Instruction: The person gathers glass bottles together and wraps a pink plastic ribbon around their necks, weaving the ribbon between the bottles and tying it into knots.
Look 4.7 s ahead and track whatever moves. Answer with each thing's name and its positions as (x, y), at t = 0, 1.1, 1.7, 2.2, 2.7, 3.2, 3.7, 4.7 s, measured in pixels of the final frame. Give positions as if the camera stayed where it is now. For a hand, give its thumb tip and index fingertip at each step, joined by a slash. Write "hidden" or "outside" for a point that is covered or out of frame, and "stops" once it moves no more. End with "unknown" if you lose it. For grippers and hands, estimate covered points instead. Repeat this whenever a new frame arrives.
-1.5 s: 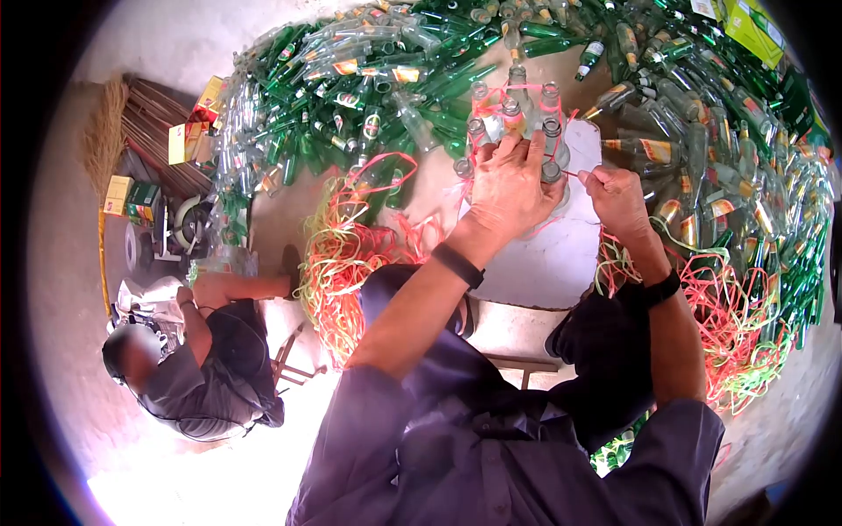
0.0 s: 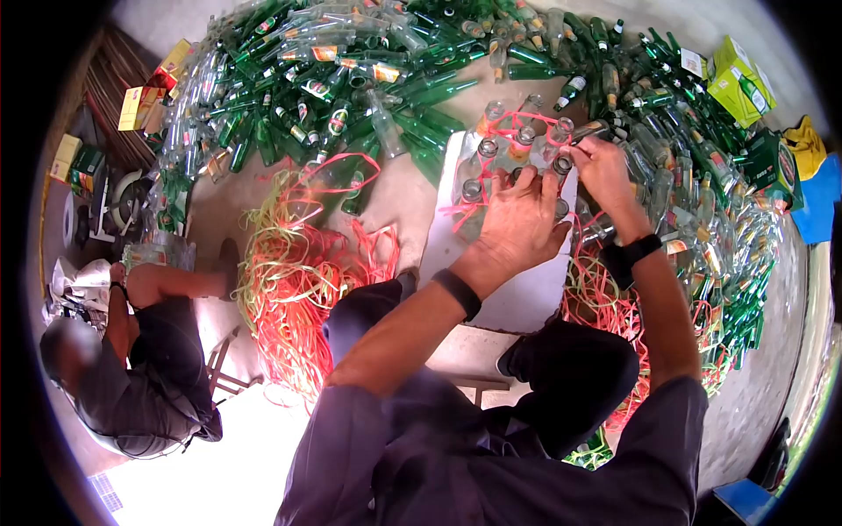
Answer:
bundle of clear glass bottles: (516, 171) (529, 180) (528, 180) (534, 179) (528, 179) (524, 181) (535, 184) (533, 180)
pink plastic ribbon: (537, 145) (554, 152) (554, 154) (545, 154) (542, 152) (542, 162) (546, 168) (540, 161)
left hand: (562, 222)/(550, 175) (580, 187)/(550, 168) (560, 181)/(549, 149) (525, 141)/(530, 130) (516, 116)/(524, 115) (519, 137)/(520, 127) (570, 215)/(543, 146) (467, 176)/(503, 128)
right hand: (566, 145)/(579, 150) (556, 157)/(564, 176) (549, 155)/(556, 168) (561, 156)/(565, 172) (561, 159)/(559, 166) (572, 166)/(586, 190) (572, 170)/(583, 197) (585, 195)/(598, 212)

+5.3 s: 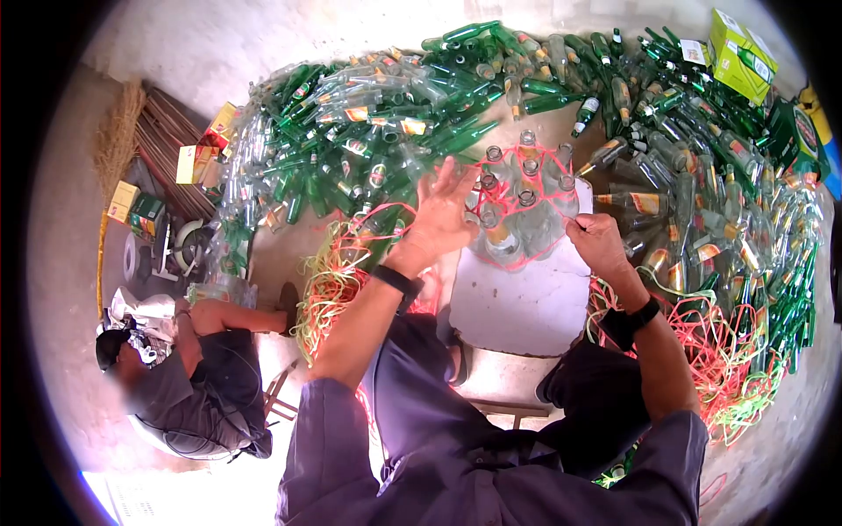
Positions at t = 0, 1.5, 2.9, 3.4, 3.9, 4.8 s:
bundle of clear glass bottles: (520, 204) (516, 201) (508, 191) (512, 194) (506, 195) (518, 181)
pink plastic ribbon: (529, 187) (545, 189) (532, 159) (536, 182) (519, 189) (531, 168)
left hand: (468, 221)/(473, 170) (531, 216)/(538, 175) (520, 215)/(533, 178) (501, 236)/(478, 184) (494, 223)/(442, 182) (555, 212)/(553, 185)
right hand: (568, 221)/(585, 232) (569, 223)/(581, 232) (571, 170)/(577, 182) (572, 173)/(576, 183) (574, 184)/(565, 185) (565, 207)/(560, 210)

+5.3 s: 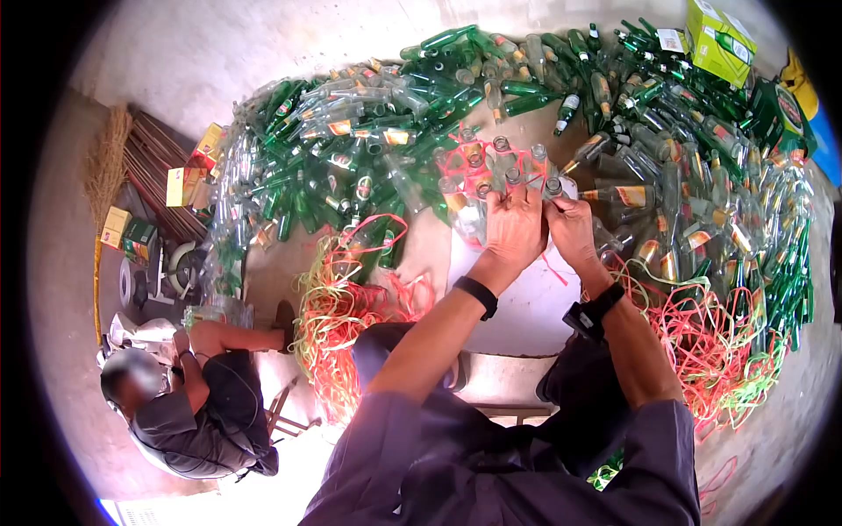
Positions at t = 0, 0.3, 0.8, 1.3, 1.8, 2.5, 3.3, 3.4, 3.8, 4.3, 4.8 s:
bundle of clear glass bottles: (503, 185) (496, 184) (482, 192) (478, 194) (475, 193) (473, 193) (494, 188) (493, 189) (498, 188) (507, 193) (510, 193)
pink plastic ribbon: (516, 171) (500, 171) (490, 163) (484, 162) (486, 160) (495, 157) (500, 164) (500, 164) (505, 166) (522, 168) (540, 193)
left hand: (538, 212)/(536, 192) (540, 207)/(538, 186) (540, 207)/(534, 184) (542, 208)/(538, 184) (538, 205)/(536, 180) (541, 203)/(543, 187) (543, 207)/(542, 196) (544, 204)/(542, 200) (540, 203)/(539, 200) (542, 202)/(530, 195) (557, 200)/(525, 195)
right hand: (547, 203)/(544, 209) (548, 203)/(548, 209) (557, 195)/(552, 195) (568, 198)/(569, 191) (569, 198)/(571, 197) (570, 196)/(565, 192) (547, 210)/(554, 225) (548, 207)/(555, 218) (542, 205)/(555, 216) (552, 214)/(553, 221) (550, 205)/(559, 229)

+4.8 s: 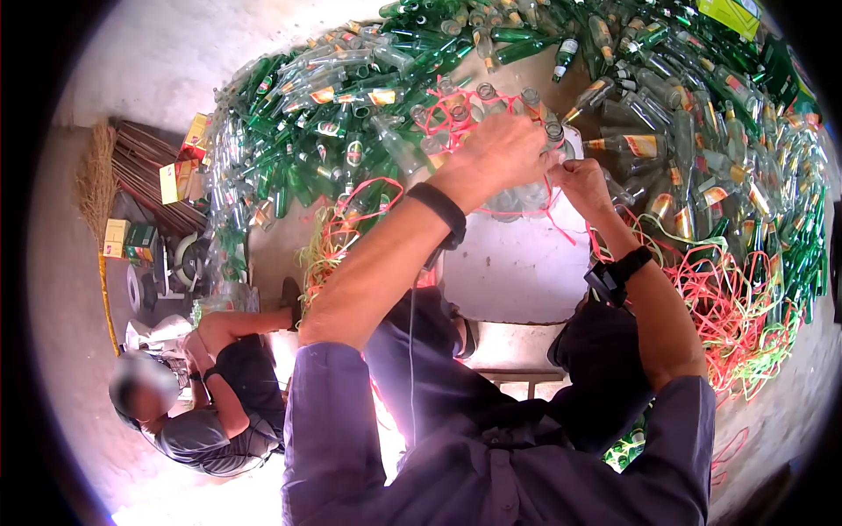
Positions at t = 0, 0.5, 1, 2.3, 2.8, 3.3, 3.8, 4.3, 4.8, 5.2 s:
pink plastic ribbon: (537, 147) (539, 153) (530, 144) (526, 140) (533, 140) (519, 154) (511, 157) (513, 153) (509, 160) (505, 160)
left hand: (556, 155)/(519, 151) (534, 136)/(507, 137) (511, 134)/(502, 136) (489, 112)/(493, 110) (545, 173)/(501, 106) (513, 171)/(493, 103) (500, 196)/(505, 154) (509, 191)/(514, 159) (505, 188)/(519, 159) (509, 193)/(519, 152)
right hand: (550, 160)/(562, 186) (547, 157)/(566, 181) (548, 158)/(561, 174) (558, 166)/(571, 180) (564, 165)/(581, 181) (551, 186)/(571, 198) (522, 211)/(533, 217) (517, 206)/(530, 215) (513, 199)/(518, 217) (503, 197)/(510, 222)

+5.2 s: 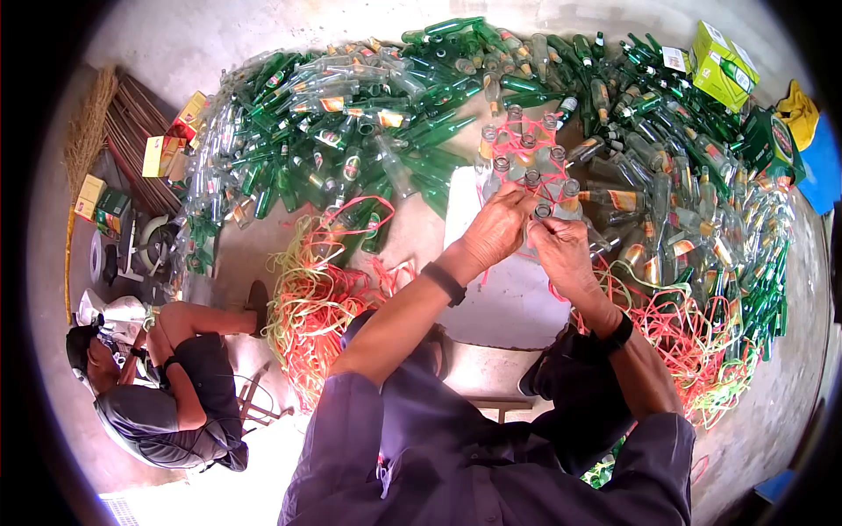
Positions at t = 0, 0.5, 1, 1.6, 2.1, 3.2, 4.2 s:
bundle of clear glass bottles: (529, 180) (528, 190) (527, 195) (518, 211) (516, 209) (512, 208) (505, 206)
pink plastic ribbon: (534, 191) (532, 205) (529, 210) (522, 221) (530, 224) (538, 224) (543, 228)
left hand: (527, 221)/(544, 187) (530, 230)/(536, 214) (517, 235)/(537, 220) (521, 253)/(528, 234) (519, 242)/(525, 231) (516, 227)/(515, 224) (524, 229)/(516, 232)
right hand: (533, 220)/(534, 242) (527, 235)/(529, 252) (530, 229)/(532, 247) (530, 225)/(530, 242) (539, 220)/(534, 233) (553, 213)/(543, 222) (530, 260)/(544, 266)

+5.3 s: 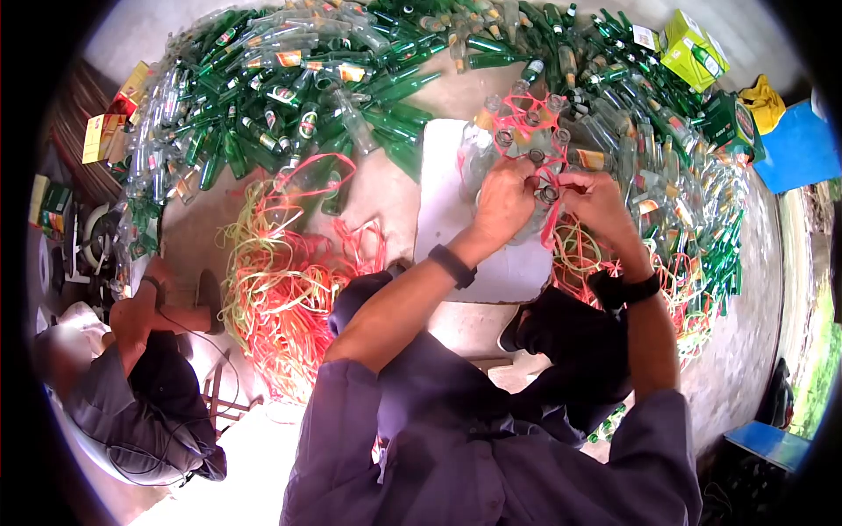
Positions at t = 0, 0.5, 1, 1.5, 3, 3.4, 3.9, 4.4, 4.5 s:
pink plastic ribbon: (549, 181) (554, 178) (550, 175) (547, 192) (536, 189) (535, 185) stops
right hand: (564, 181)/(558, 173) (678, 228)/(655, 224) (562, 179)/(555, 164) (553, 199)/(554, 206) (544, 164)/(544, 149) (548, 170)/(544, 148) stops

